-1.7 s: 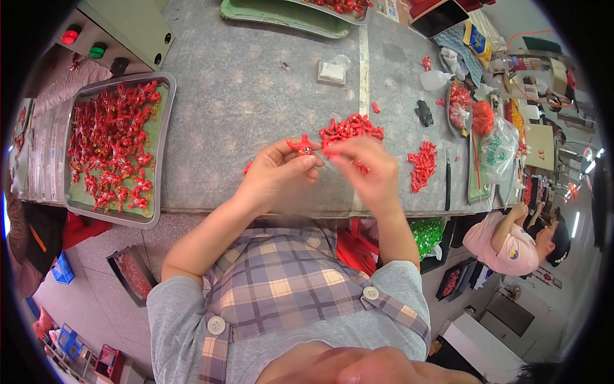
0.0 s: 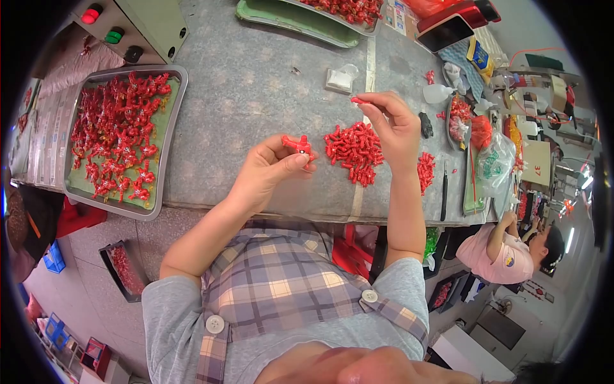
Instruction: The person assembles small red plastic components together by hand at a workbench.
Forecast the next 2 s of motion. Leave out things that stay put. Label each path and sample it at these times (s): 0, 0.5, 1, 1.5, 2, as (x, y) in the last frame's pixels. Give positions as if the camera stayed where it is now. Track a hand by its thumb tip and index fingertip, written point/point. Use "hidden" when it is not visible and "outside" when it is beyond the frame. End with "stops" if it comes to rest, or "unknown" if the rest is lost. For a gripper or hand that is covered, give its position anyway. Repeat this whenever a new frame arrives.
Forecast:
red plastic toy figure body: (302, 147) (305, 147) (311, 157) (312, 173) (313, 181)
small red plastic limb piece: (357, 100) (343, 136) (328, 163) (330, 177) (328, 186)
left hand: (303, 154)/(307, 146) (309, 154)/(309, 143) (313, 165)/(315, 148) (311, 176)/(313, 162) (310, 184)/(313, 173)
right hand: (365, 104)/(360, 95) (348, 143)/(349, 131) (325, 167)/(329, 154) (323, 182)/(328, 167) (324, 188)/(328, 174)

